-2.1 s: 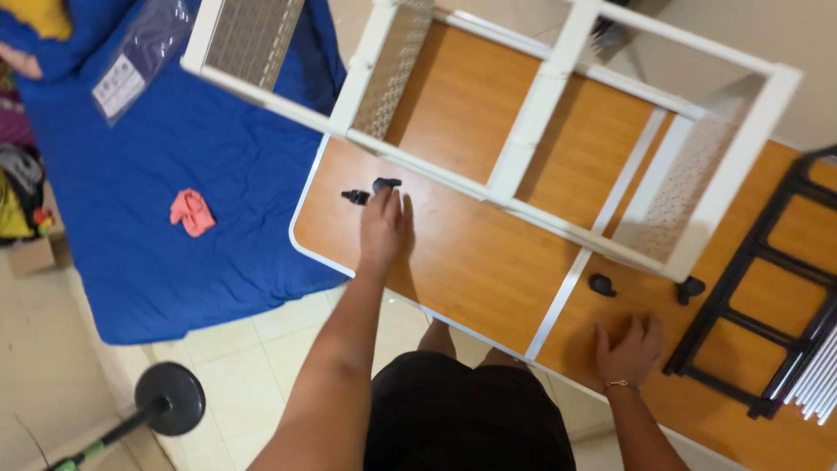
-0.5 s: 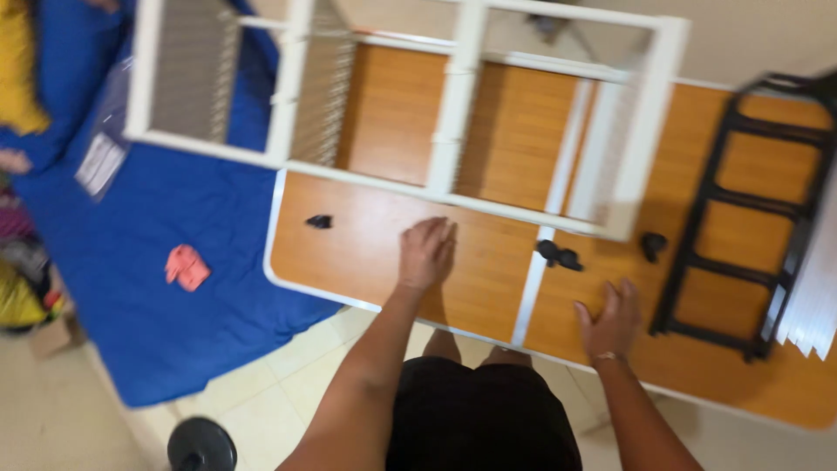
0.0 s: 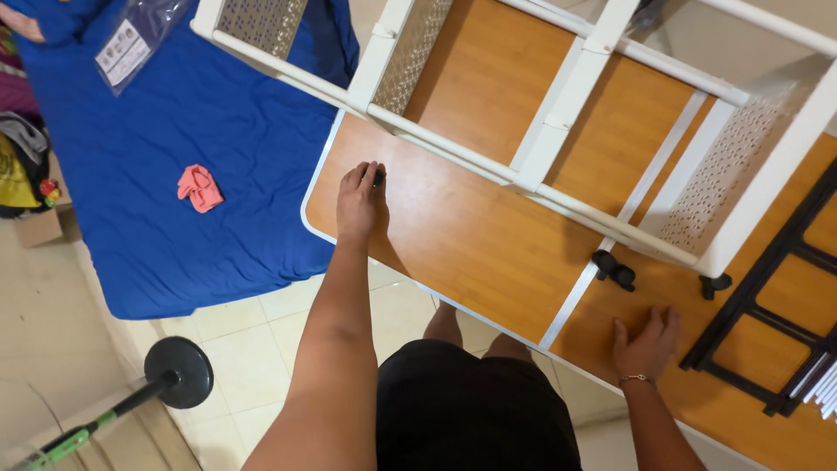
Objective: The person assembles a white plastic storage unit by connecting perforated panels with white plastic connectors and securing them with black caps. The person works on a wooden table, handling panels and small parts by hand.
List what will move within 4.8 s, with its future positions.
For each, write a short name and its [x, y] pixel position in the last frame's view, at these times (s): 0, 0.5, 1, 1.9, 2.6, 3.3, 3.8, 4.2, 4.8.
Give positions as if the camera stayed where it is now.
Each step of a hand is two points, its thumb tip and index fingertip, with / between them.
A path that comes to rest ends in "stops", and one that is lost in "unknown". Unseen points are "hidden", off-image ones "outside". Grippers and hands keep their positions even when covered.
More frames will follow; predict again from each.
black caster wheel: [378, 177] [524, 266] [585, 283] [591, 274] stops
black caster wheel: [624, 277] [624, 277] [624, 277] [627, 282] [711, 290] [776, 203] [766, 207] [805, 138] outside
left hand: [379, 182]/[375, 165] [511, 273]/[524, 253] [560, 288]/[579, 262] [468, 257]/[470, 231] [472, 236]/[455, 223] [477, 243]/[454, 228] [464, 233]/[444, 217] [727, 61]/outside [799, 5]/[745, 34]
right hand: [616, 322]/[655, 309] [609, 317]/[647, 301] [609, 320]/[647, 304] [615, 291]/[627, 275] [680, 293]/[708, 276] [741, 220]/[777, 200] [742, 218]/[765, 201] [769, 156]/[803, 128] [801, 76]/outside

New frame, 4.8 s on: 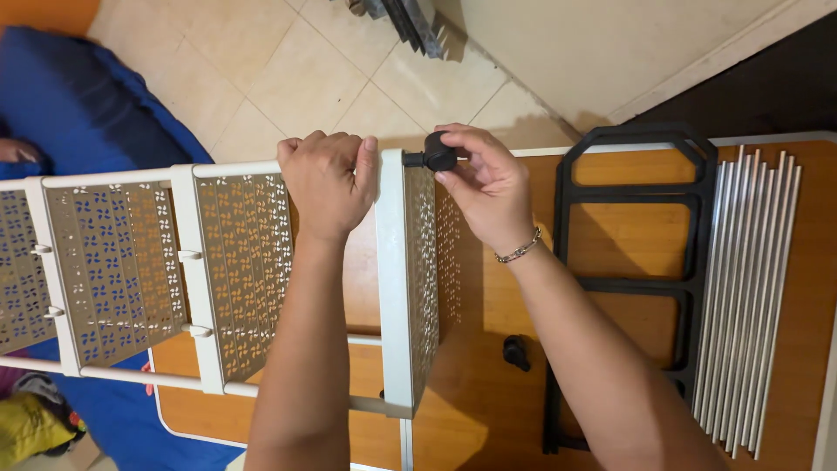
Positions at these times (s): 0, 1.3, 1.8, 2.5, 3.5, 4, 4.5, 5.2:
right hand: [441, 174]/[444, 139] [414, 169]/[424, 130] [410, 155]/[428, 141] [416, 169]/[420, 131] [428, 156]/[419, 141] [420, 171]/[411, 124] [451, 122]/[453, 126] [447, 173]/[472, 173]

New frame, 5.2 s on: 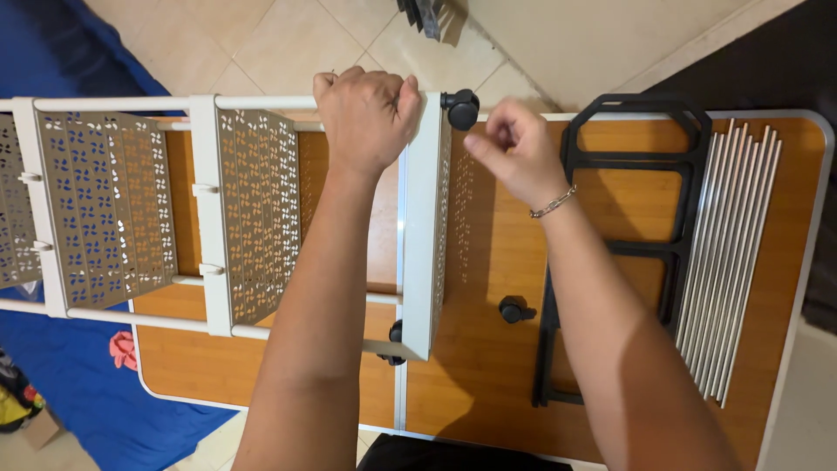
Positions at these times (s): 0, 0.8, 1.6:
black caster wheel: [460, 109] [462, 88] [454, 167]
left hand: [412, 81]/[400, 112] [410, 81]/[396, 109] [413, 405]/[391, 330]
right hand: [473, 137]/[494, 141] [465, 114]/[465, 105] [491, 354]/[504, 325]

